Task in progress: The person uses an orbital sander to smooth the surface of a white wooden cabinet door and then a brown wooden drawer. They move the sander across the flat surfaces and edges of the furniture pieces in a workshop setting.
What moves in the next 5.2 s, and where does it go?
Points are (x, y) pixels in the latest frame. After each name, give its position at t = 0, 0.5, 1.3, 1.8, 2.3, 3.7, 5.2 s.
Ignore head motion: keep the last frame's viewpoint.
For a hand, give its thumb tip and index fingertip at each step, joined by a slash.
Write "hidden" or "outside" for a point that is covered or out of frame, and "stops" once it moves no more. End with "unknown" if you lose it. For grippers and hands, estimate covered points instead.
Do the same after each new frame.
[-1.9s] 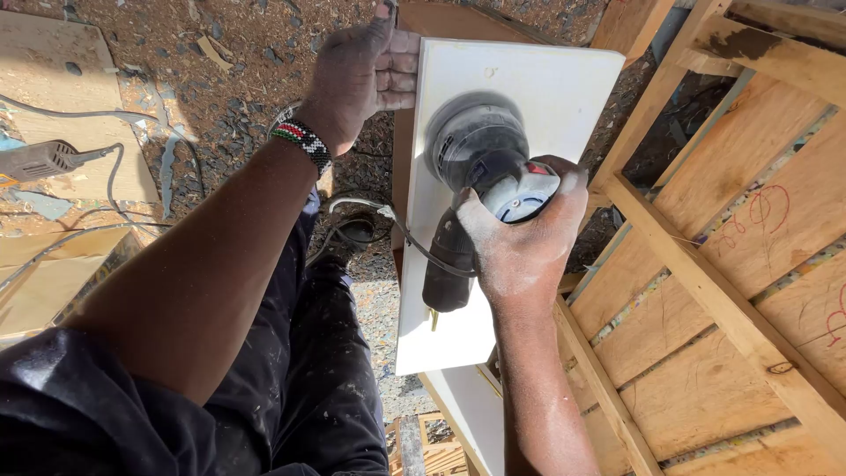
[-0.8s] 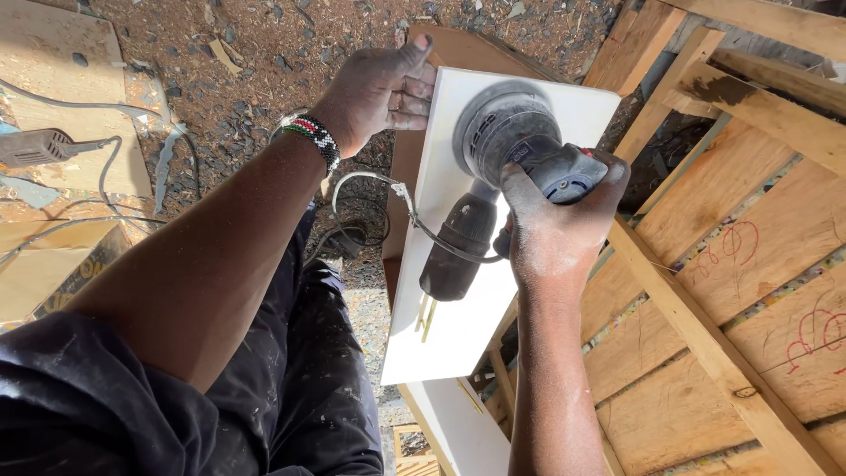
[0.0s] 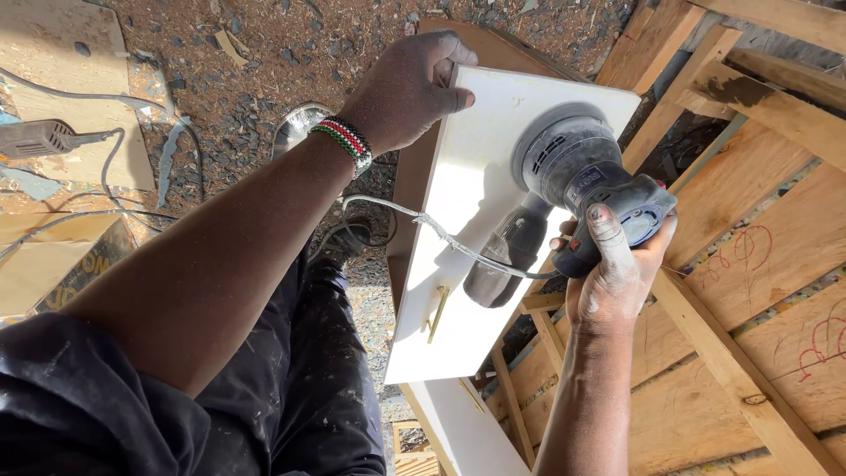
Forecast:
orbital sander: (582, 185) (499, 163) (548, 163) (538, 141) (538, 148) (475, 206) (561, 220)
left hand: (470, 99)/(474, 68) (433, 1)/(475, 66) outside/(475, 68) outside/(466, 74) (398, 5)/(465, 92) (424, 25)/(441, 82) (527, 65)/(464, 77)
right hand: (598, 210)/(642, 191) (484, 196)/(549, 150) (566, 168)/(602, 174) (546, 144)/(597, 137) (544, 157)/(595, 148) (464, 221)/(522, 219) (581, 227)/(597, 249)

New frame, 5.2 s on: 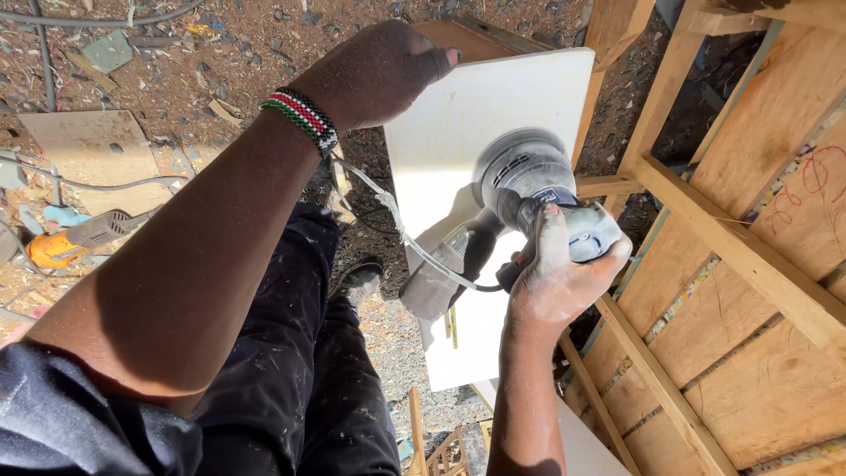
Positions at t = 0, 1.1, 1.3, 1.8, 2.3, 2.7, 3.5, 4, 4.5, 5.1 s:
orbital sander: (539, 205) (582, 188) (558, 264) (523, 321) (506, 364) (494, 360) (517, 308) (514, 374) (524, 337) (522, 301)
left hand: (460, 55)/(400, 87) (436, 104)/(429, 106) (428, 262)/(422, 214) (429, 271)/(427, 259) (422, 319)/(413, 319) (548, 392)/(534, 366) (524, 284)/(523, 275) (550, 385)/(536, 390) (540, 338)/(546, 352) (540, 289)/(550, 305)
right hand: (560, 209)/(589, 228) (587, 165)/(646, 147) (541, 263)/(586, 248) (507, 326)/(550, 301) (491, 379)/(530, 360) (497, 367)/(519, 365) (507, 299)/(519, 286) (527, 369)/(530, 381) (541, 332)/(550, 339) (547, 293)/(556, 299)

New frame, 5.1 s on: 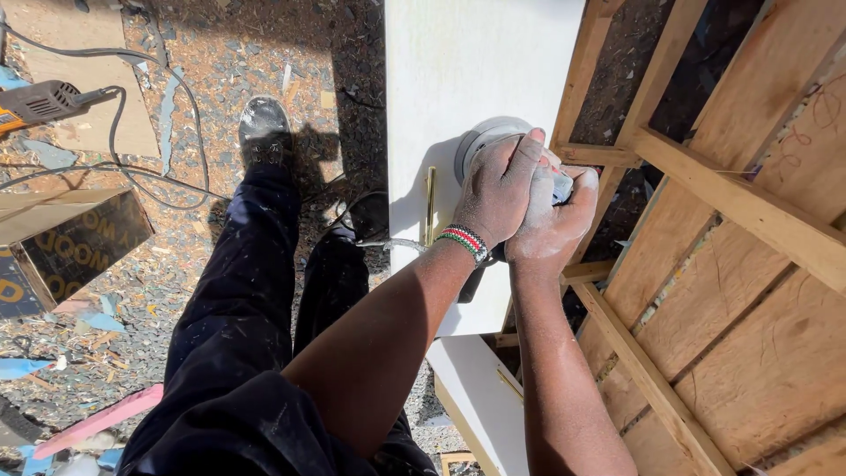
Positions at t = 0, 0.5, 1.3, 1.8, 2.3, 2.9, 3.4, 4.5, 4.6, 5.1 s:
orbital sander: (513, 169) (508, 215) (485, 318) (488, 287) (517, 182) (504, 163) (495, 235) (464, 288) (466, 281) (492, 209)
left hand: (540, 124)/(546, 169) (521, 185)/(524, 220) (526, 312)/(506, 338) (526, 279)/(513, 306) (545, 147)/(542, 186) (519, 117)/(529, 158) (514, 208)/(519, 241) (486, 278)/(480, 302) (489, 273)/(483, 296) (516, 182)/(516, 212)
right hand: (543, 163)/(551, 182) (525, 209)/(538, 226) (513, 333)/(509, 339) (512, 303)/(514, 308) (547, 183)/(554, 198) (530, 157)/(543, 174) (511, 237)/(525, 247) (488, 305)/(498, 308) (494, 299)/(502, 304) (534, 215)/(541, 226)

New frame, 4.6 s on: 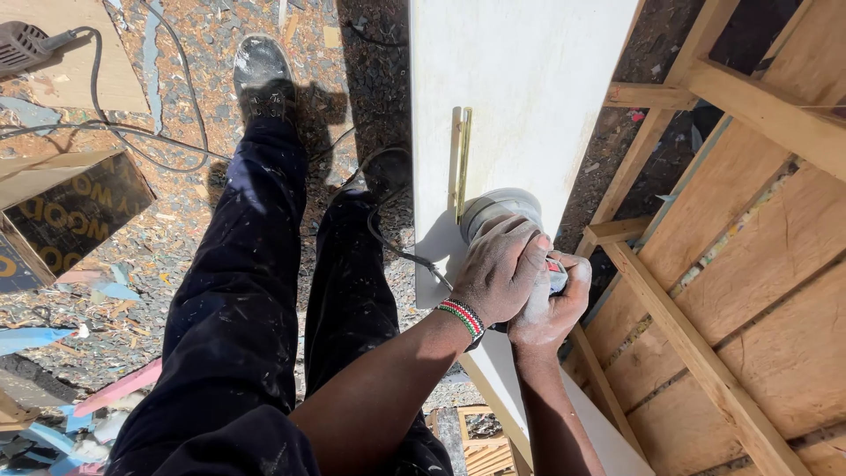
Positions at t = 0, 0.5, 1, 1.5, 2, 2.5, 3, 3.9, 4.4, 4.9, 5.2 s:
orbital sander: (510, 241) (550, 151) (593, 68) (545, 187) (497, 254) (500, 243) (501, 245) (422, 249) (409, 159) (399, 126) (405, 212)
left hand: (546, 229)/(534, 257) (596, 110)/(585, 152) (598, 12)/(608, 27) (551, 154)/(553, 179) (546, 286)/(525, 260) (550, 268)/(536, 253) (559, 279)/(542, 263) (470, 288)/(459, 282) (459, 189)/(443, 192) (447, 152)/(418, 164) (446, 242)/(423, 250)
right hand: (540, 260)/(547, 265) (600, 158)/(605, 172) outside/(691, 36) (558, 178)/(573, 190) (508, 262)/(522, 267) (521, 249)/(533, 254) (530, 233)/(534, 240) (460, 232)/(455, 233) (438, 202)/(437, 198) (412, 153)/(424, 164) (431, 233)/(431, 234)

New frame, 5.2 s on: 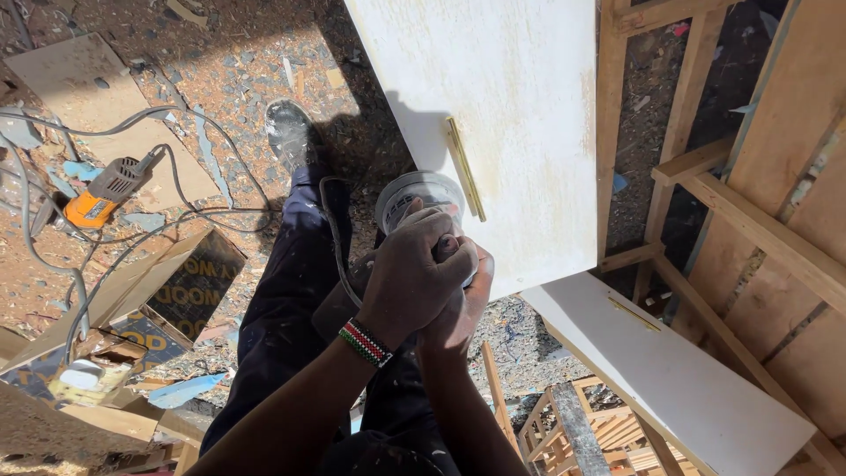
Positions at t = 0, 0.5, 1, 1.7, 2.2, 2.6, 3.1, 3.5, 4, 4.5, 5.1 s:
orbital sander: (423, 227) (507, 286) (529, 301) (596, 299) (601, 260) (587, 279) (554, 234) (566, 166) (574, 138) (605, 192) (545, 95)
left hand: (467, 245)/(450, 258) (550, 310)/(527, 313) (575, 320)/(559, 327) (641, 310)/(619, 319) (627, 261)/(621, 268) (626, 283)/(618, 293) (579, 230)/(579, 240) (610, 144)/(603, 136) (600, 58)/(595, 83) (664, 178)/(649, 179) (597, 89)/(595, 88)
right hand: (453, 240)/(456, 240) (534, 297)/(532, 293) (543, 316)/(541, 308) (629, 312)/(604, 297) (628, 261)/(602, 257) (622, 288)/(600, 284) (598, 238)/(575, 241) (642, 145)/(606, 166) (636, 70)/(606, 100) (655, 176)/(633, 179) (607, 101)/(585, 110)

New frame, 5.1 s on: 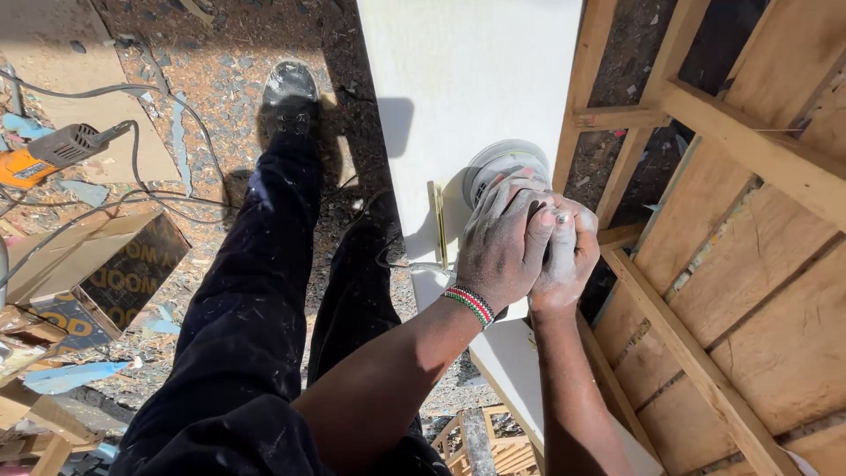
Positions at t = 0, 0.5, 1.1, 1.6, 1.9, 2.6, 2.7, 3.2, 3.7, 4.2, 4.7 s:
orbital sander: (516, 196) (500, 188) outside (564, 25) (554, 87) outside outside outside outside (372, 197) (334, 220)
left hand: (554, 211)/(552, 203) (544, 210)/(538, 189) outside outside/(632, 22) (654, 77)/(625, 91) outside outside outside outside (399, 185)/(365, 201) (360, 204)/(332, 251)
right hand: (558, 212)/(542, 209) (558, 219)/(545, 207) outside/(552, 6) (670, 32)/(624, 65) (646, 85)/(597, 107) outside outside outside outside (409, 187)/(387, 187) (395, 245)/(389, 224)

